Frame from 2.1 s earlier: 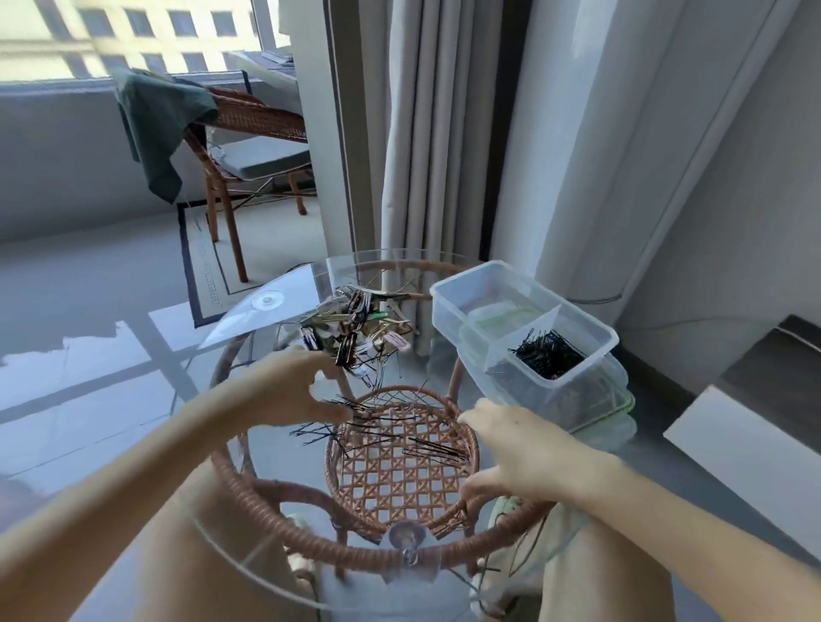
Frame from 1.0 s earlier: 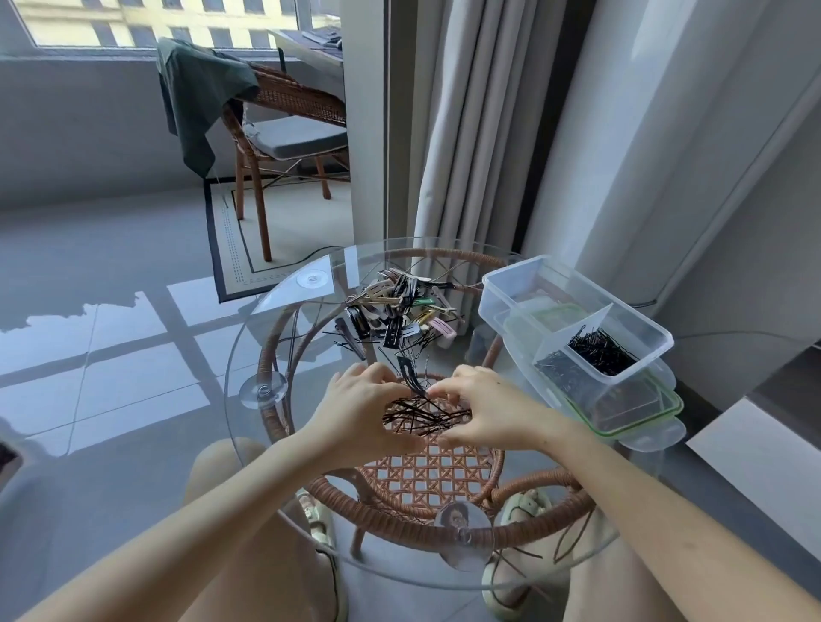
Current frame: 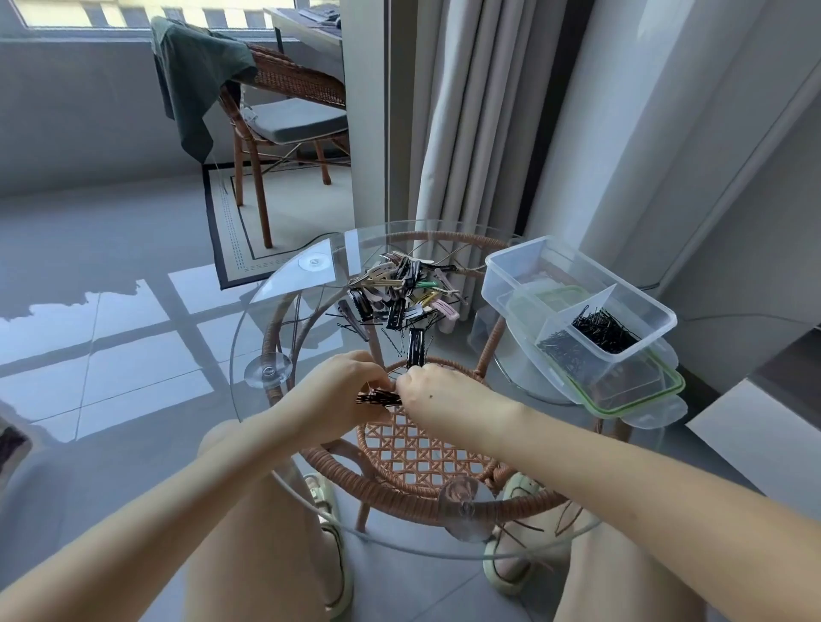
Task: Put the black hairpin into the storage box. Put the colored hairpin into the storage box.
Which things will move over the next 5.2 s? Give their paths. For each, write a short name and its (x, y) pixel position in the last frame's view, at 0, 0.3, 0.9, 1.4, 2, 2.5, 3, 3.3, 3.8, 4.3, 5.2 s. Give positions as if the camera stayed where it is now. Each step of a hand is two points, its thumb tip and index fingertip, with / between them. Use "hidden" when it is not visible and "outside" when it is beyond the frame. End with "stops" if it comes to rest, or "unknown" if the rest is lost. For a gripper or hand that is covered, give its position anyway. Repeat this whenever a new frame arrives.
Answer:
bunch of black bobby pins: (381, 398) (411, 392) (617, 304) (602, 321) (607, 331) (607, 331) hidden hidden hidden hidden hidden
small bunch of black bobby pins: hidden hidden (450, 410) (450, 410) (422, 417) (405, 411) (599, 280) (606, 305) (595, 317) (617, 328) hidden
left hand: (397, 410)/(399, 378) (386, 409)/(386, 370) (420, 392)/(425, 391) (426, 395)/(421, 371) (415, 416)/(424, 395) (403, 414)/(405, 382) (379, 401)/(389, 385) (385, 414)/(390, 382) (520, 313)/(514, 326) (587, 253)/(555, 274) (397, 244)/(393, 242)
right hand: (422, 383)/(403, 386) (433, 391)/(438, 393) (643, 304)/(649, 313) (588, 298)/(595, 300) (418, 416)/(424, 396) (459, 405)/(433, 412) (601, 294)/(605, 302) (613, 310)/(618, 316) (605, 306)/(591, 309) (654, 294)/(628, 290) (398, 251)/(400, 246)

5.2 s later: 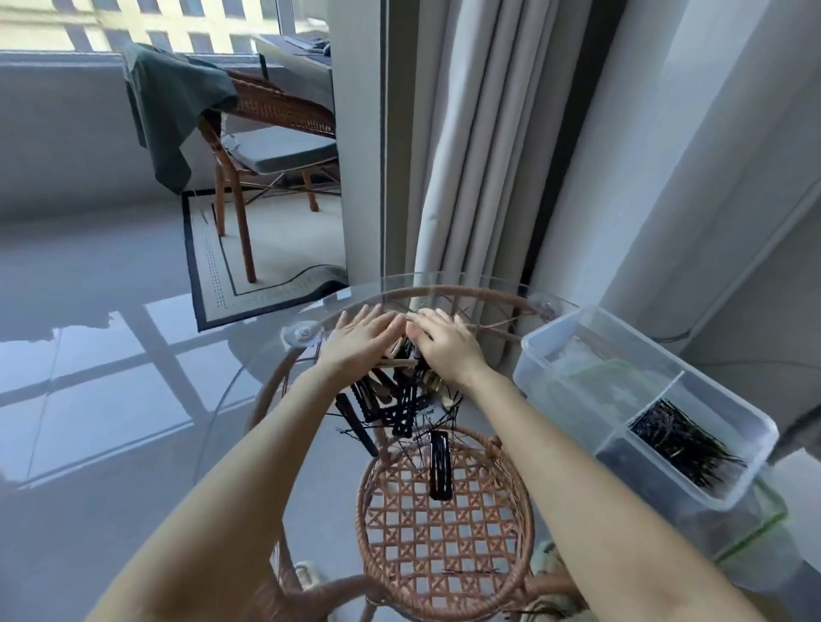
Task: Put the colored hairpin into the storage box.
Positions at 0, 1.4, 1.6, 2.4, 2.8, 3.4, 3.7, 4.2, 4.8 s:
clear plastic storage box: (639, 408) (572, 339) (446, 346) (439, 362) stops
pile of assorted hair clips: (400, 382) (432, 612) stops
beige hair clip: hidden hidden hidden (382, 506) (397, 496) (335, 377) (369, 301) (420, 361) (422, 367)
pair of dark hair clips: hidden hidden hidden (429, 486) (444, 472) (429, 328) (374, 360) stops
bunch of black and mauve hair clips: hidden hidden hidden hidden hidden (410, 500) (410, 500) (410, 500) (393, 498)
left hand: (408, 319)/(399, 306) (457, 311)/(467, 318) (349, 341)/(356, 346) (394, 540)/(406, 453) (388, 504)/(399, 476) (334, 411)/(336, 390) (358, 329)/(354, 304) (424, 348)/(411, 326) (366, 550)/(377, 468)
right hand: (407, 322)/(407, 310) (627, 428)/(632, 436) (515, 410)/(516, 413) (405, 528)/(398, 452) (450, 475)/(423, 457) (422, 307)/(410, 292) (400, 320)/(395, 323) (444, 594)/(438, 432) (392, 514)/(376, 480)

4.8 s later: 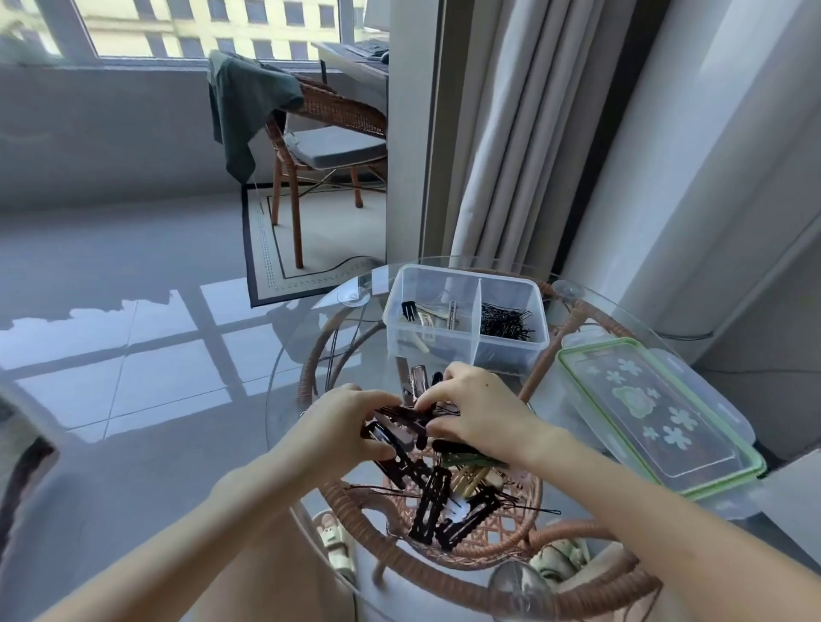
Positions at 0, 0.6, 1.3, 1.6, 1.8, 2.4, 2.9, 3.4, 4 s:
bunch of black and mauve hair clips: (421, 413) (463, 289) (431, 311) hidden hidden hidden hidden hidden hidden
bunch of dark snap clips: (390, 449) (401, 436) (415, 398) (415, 320) (434, 283) (424, 312) hidden hidden hidden
green hair clip: (475, 457) (475, 457) (475, 457) (454, 455) (461, 450) (467, 306) (439, 319) hidden hidden
long dark hair clip: (378, 476) (378, 476) (378, 476) (378, 476) (378, 476) (378, 476) (379, 456) (409, 331) hidden
brown and black snap clips: hidden hidden (431, 394) (431, 394) (431, 394) (431, 394) (408, 400) (472, 337) hidden
left hand: (397, 448)/(409, 393) (409, 447)/(428, 401) (417, 399)/(412, 395) (420, 314)/(410, 327) (437, 276)/(426, 286) (398, 383)/(401, 372) (368, 457)/(374, 447) (394, 347)/(391, 349) (456, 474)/(430, 440)
right hand: (420, 423)/(408, 399) (459, 273)/(456, 270) (452, 391)/(456, 373) (452, 460)/(459, 415) (454, 460)/(469, 449) (454, 303)/(467, 299) (422, 399)/(392, 373) (471, 340)/(462, 346) (466, 463)/(479, 419)

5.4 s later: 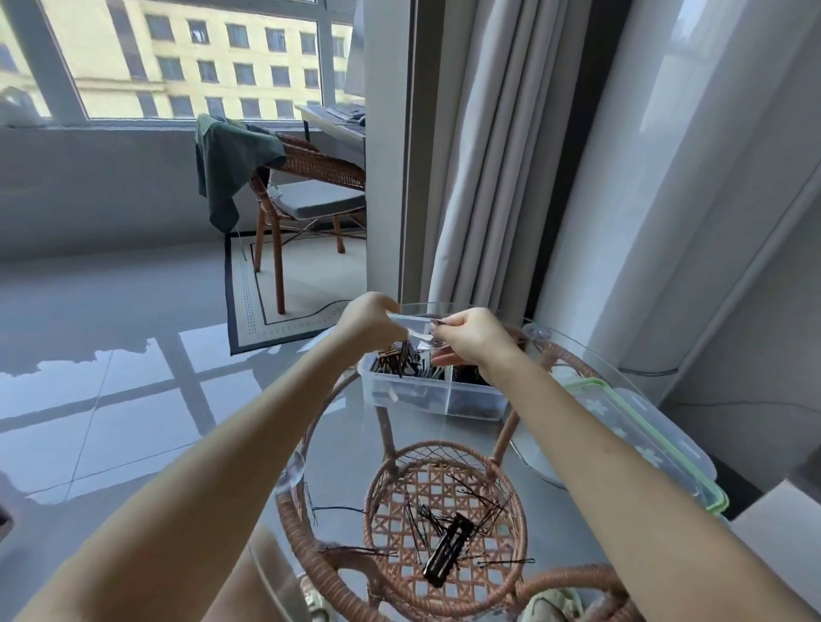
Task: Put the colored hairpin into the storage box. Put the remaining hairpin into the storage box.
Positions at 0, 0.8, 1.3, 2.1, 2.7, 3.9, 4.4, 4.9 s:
gold hair clip: (434, 339) (423, 359) stops
black rectangular snap clip: (448, 550) (449, 568) (428, 546) (414, 386) hidden hidden hidden hidden
bunch of thin black hairpins: (443, 516) (451, 526) (433, 526) (433, 526) (433, 526) (439, 502) (444, 504) (456, 504)
left hand: (400, 334)/(400, 312) (440, 465)/(436, 435) (353, 446)/(373, 437) (353, 454)/(371, 445) (430, 559)/(445, 455) (414, 503)/(420, 473) (430, 482)/(435, 468) (413, 476)/(429, 465)
right hand: (433, 329)/(430, 341) (457, 476)/(437, 451) (427, 564)/(420, 571) (443, 370)/(451, 373) (424, 586)/(453, 464) (455, 493)/(465, 501) (475, 341)/(493, 357) (451, 534)/(471, 467)

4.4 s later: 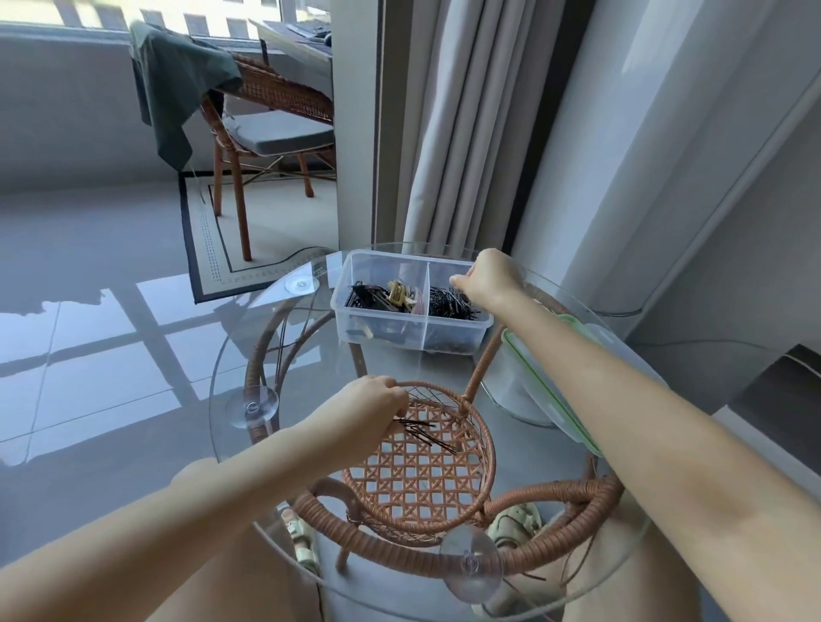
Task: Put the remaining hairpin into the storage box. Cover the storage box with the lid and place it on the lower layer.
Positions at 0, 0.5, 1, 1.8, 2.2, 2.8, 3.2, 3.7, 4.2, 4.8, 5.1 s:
clear plastic storage box: (414, 301) (414, 301) (414, 301) (414, 301) (414, 301) (414, 301) (414, 301) (414, 301) (414, 336) (421, 352) (421, 352)
green-rimmed lid with flower print: (584, 378) (584, 378) (584, 378) (584, 378) (584, 378) (584, 378) (584, 378) (584, 378) (610, 298) (430, 329) (419, 333)
bunch of thin black hairpins: (421, 431) (433, 430) (415, 426) (466, 296) (457, 304) (457, 304) (457, 304) (457, 304) hidden hidden hidden
left hand: (407, 412)/(412, 400) (390, 406)/(406, 397) (381, 411)/(403, 403) (458, 286)/(460, 287) (428, 296)/(419, 307) (384, 430)/(386, 428) (432, 281)/(442, 282) (421, 269)/(421, 280) (414, 361)/(424, 354) (345, 322)/(342, 326) (333, 328)/(330, 334)
right hand: (452, 277)/(470, 293) (428, 457)/(447, 397) (420, 419)/(426, 418) (479, 274)/(475, 281) (494, 268)/(481, 283) (501, 386)/(503, 389) (594, 460)/(586, 450) (589, 444)/(579, 441) (713, 280)/(692, 278) (476, 272)/(475, 287) (452, 282)/(449, 285)

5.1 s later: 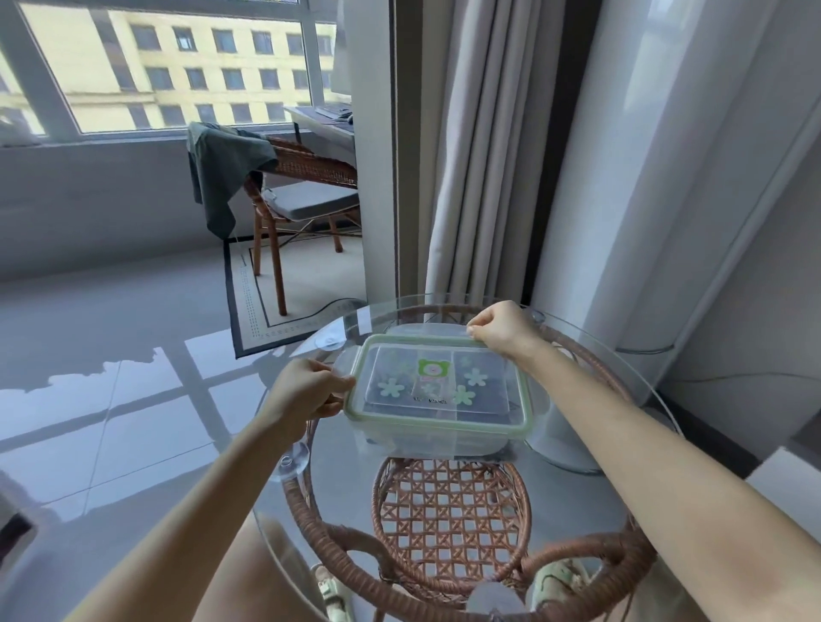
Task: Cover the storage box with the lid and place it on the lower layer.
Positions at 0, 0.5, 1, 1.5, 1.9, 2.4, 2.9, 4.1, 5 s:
clear plastic storage box: (437, 401) (437, 401) (437, 401) (437, 401) (437, 401) (437, 401) (438, 401) (446, 413) (184, 408)
green-rimmed lid with flower print: (437, 382) (438, 385) (441, 387) (438, 382) (436, 382) (440, 383) (438, 385) (445, 397) (181, 396)
left hand: (356, 383)/(353, 388) (358, 382)/(353, 384) (362, 384)/(357, 389) (358, 384)/(356, 387) (354, 378)/(340, 372) (354, 377)/(350, 391) (367, 365)/(362, 410) (388, 368)/(383, 419) (106, 457)/(108, 434)
right hand: (467, 332)/(463, 335) (471, 332)/(473, 347) (506, 365)/(510, 356) (502, 357)/(507, 344) (505, 356)/(516, 339) (507, 354)/(526, 400) (509, 354)/(532, 413) (490, 367)/(512, 408) (409, 385)/(416, 387)

